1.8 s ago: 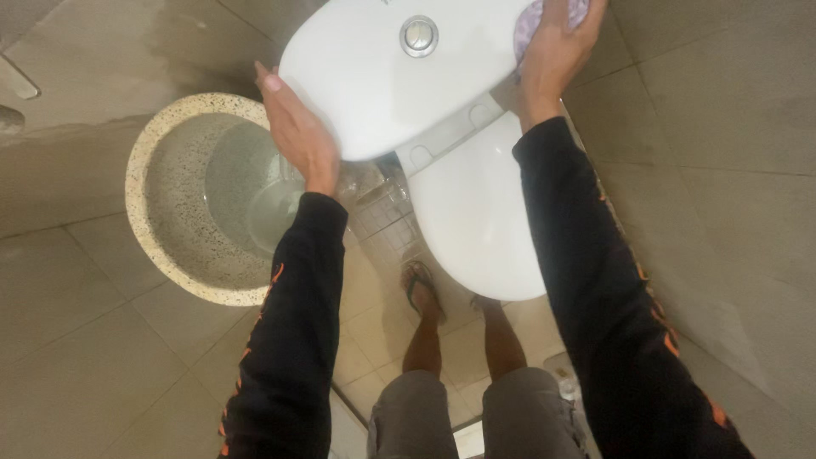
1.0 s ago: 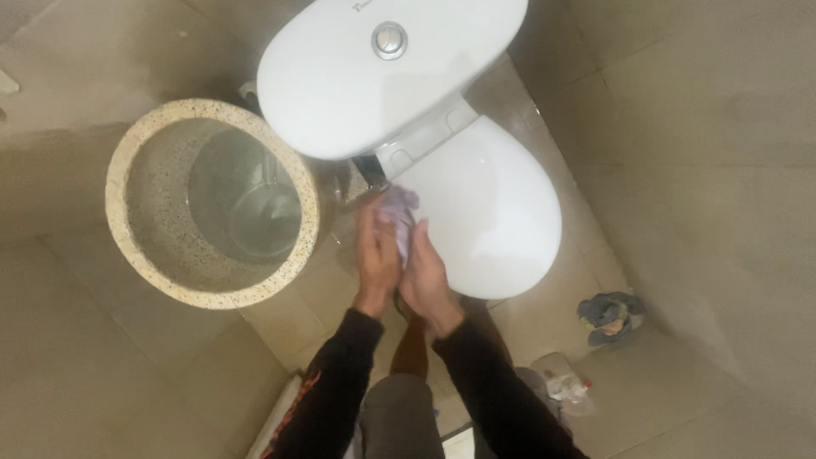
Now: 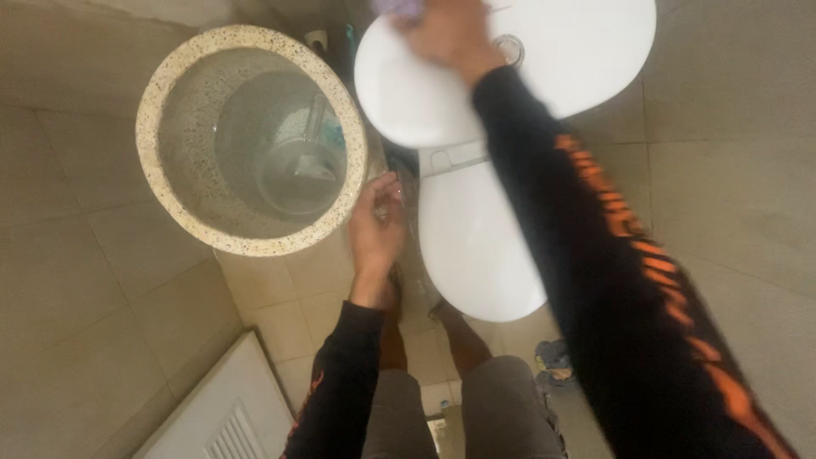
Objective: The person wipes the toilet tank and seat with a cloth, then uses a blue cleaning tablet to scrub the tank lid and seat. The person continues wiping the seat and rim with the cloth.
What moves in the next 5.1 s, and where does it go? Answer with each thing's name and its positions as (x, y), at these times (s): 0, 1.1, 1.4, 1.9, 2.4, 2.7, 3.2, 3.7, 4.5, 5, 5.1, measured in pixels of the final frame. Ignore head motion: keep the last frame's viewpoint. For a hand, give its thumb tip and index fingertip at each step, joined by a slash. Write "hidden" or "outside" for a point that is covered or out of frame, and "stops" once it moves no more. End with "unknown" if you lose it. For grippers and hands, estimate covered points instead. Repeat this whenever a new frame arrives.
purple cloth: (400, 8) (477, 166) (566, 234) (453, 171) (434, 227) (548, 238) (448, 197) (590, 244) (486, 164) (581, 170) (593, 225)
left hand: (393, 198)/(389, 176) (443, 210)/(447, 201) (464, 243)/(463, 228) (440, 267)/(429, 253) (418, 268)/(408, 252) (385, 283)/(376, 264) (427, 289)/(424, 279) (451, 296)/(442, 278) (435, 269)/(416, 251) (435, 285)/(422, 270) (447, 290)/(438, 280)
right hand: (375, 32)/(383, 12) (472, 199)/(489, 165) (551, 244)/(568, 229) (472, 195)/(466, 171) (450, 239)/(446, 225) (552, 252)/(544, 237) (464, 213)/(454, 198) (574, 252)/(589, 233) (475, 174)/(470, 167) (588, 178)/(585, 187) (606, 216)/(595, 219)

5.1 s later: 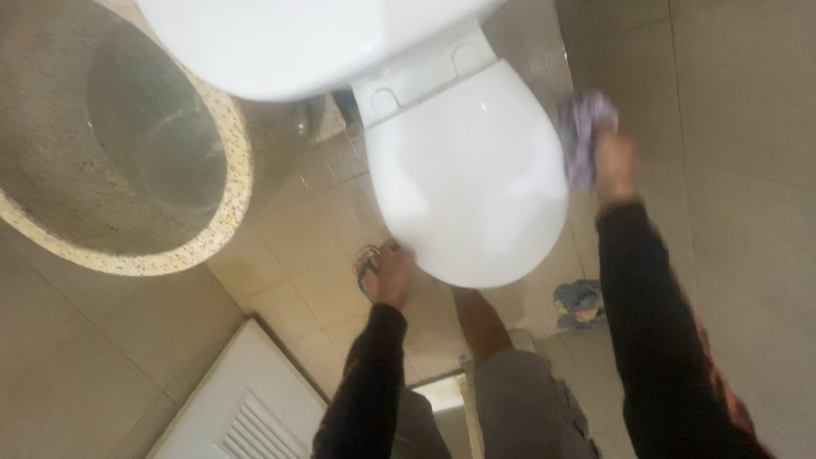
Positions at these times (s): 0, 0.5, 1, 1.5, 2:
purple cloth: (585, 134) (601, 217) (625, 225) (639, 101) outside
white toilet lid: (465, 176) (465, 176) (505, 156) outside outside
left hand: (408, 249)/(399, 238) (424, 256)/(411, 241) (359, 236)/(355, 200) (264, 67)/(257, 49) outside
right hand: (602, 118)/(588, 125) (611, 210)/(600, 205) (637, 226)/(625, 221) (668, 101)/(649, 74) outside

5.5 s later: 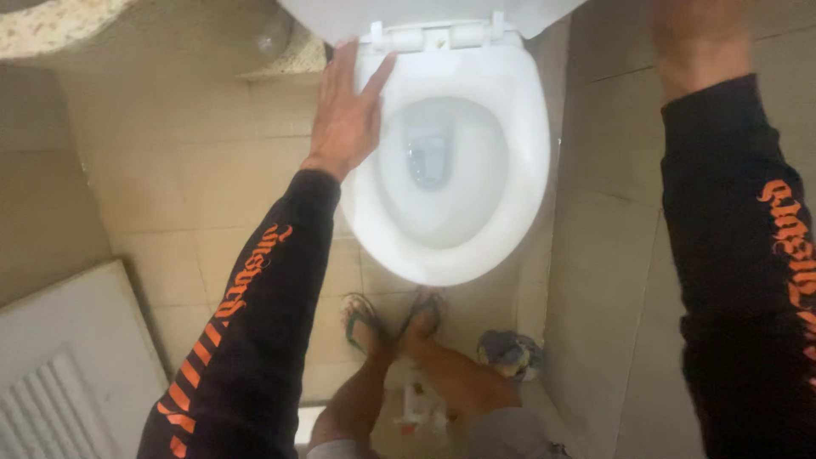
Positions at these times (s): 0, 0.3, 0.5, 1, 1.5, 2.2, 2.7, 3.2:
left hand: (374, 104)/(388, 55) (379, 97)/(381, 50) (387, 96)/(384, 43) (379, 74)/(354, 25) (379, 66)/(368, 62) (375, 46)/(362, 38) stops
right hand: (589, 12)/(584, 10) outside (531, 26)/(524, 9) (468, 29)/(468, 4) (365, 17)/(361, 3) unknown

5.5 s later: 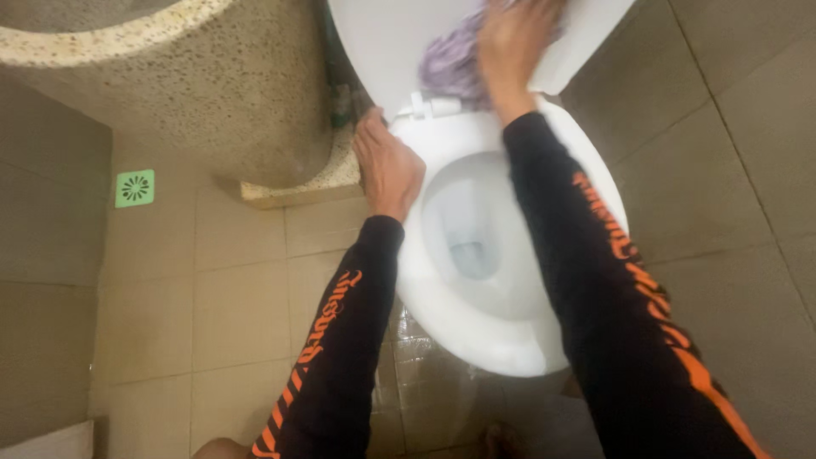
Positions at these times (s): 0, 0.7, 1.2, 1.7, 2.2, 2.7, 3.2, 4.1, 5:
purple cloth: (459, 59) (509, 69) (532, 92) (508, 86) (486, 104) (539, 122) (591, 125) outside (571, 103)
left hand: (396, 142)/(378, 111) (396, 146)/(377, 109) (400, 149)/(384, 113) (403, 143)/(385, 110) (401, 143)/(378, 109) (417, 129)/(388, 111) (422, 124)/(394, 108) (416, 130)/(387, 116) (408, 130)/(383, 119)
right hand: (487, 5)/outside (490, 82)/(508, 69) (466, 103)/(469, 90) (438, 112)/(425, 95) (429, 148)/(405, 118) (474, 168)/(458, 135) (522, 100)/(524, 67) outside (572, 69)/(570, 62)

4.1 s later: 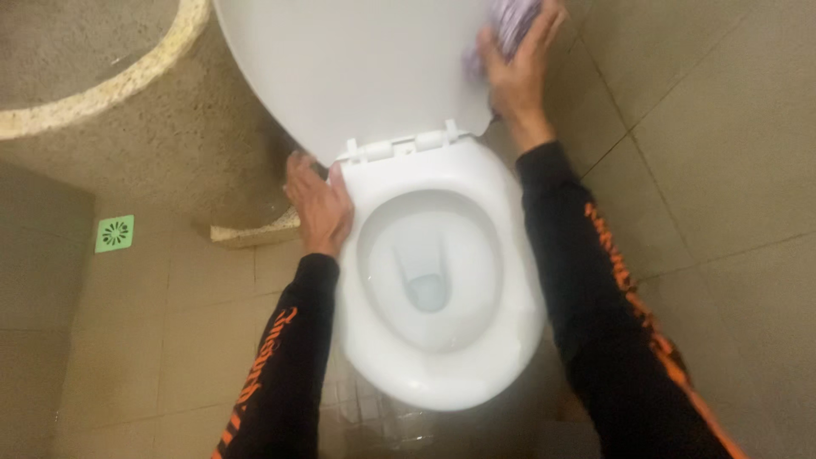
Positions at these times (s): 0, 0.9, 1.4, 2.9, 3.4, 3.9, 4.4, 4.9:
purple cloth: (510, 28) (485, 142) (528, 190) (363, 297) (523, 313) (487, 241) (492, 171) (389, 187)
left hand: (337, 170)/(312, 158) (331, 170)/(309, 160) (332, 169)/(310, 160) (315, 188)/(309, 175) (404, 269)/(411, 244) (351, 204)/(339, 171) (343, 199)/(336, 181) (321, 193)/(316, 175)
right hand: (502, 40)/outside (479, 113)/(481, 106) (519, 199)/(525, 186) (386, 380)/(388, 368) (516, 337)/(514, 295) (477, 257)/(488, 219) (480, 178)/(497, 158) (334, 193)/(339, 188)

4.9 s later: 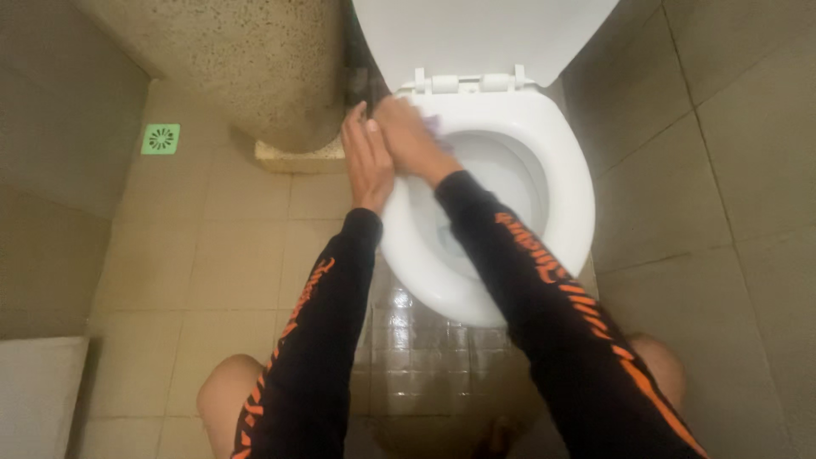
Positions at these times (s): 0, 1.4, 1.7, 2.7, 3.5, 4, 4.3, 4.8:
purple cloth: (431, 130) (704, 195) (610, 179) (575, 185) outside outside outside outside
white toilet seat ring: (485, 207) (552, 158) outside outside outside stops
left hand: (365, 125)/(360, 104) (506, 272)/(497, 250) (523, 48)/(491, 43) outside outside outside outside outside
right hand: (372, 128)/(378, 123) (726, 196)/(723, 179) (614, 186)/(617, 172) (561, 190)/(573, 167) outside outside outside outside

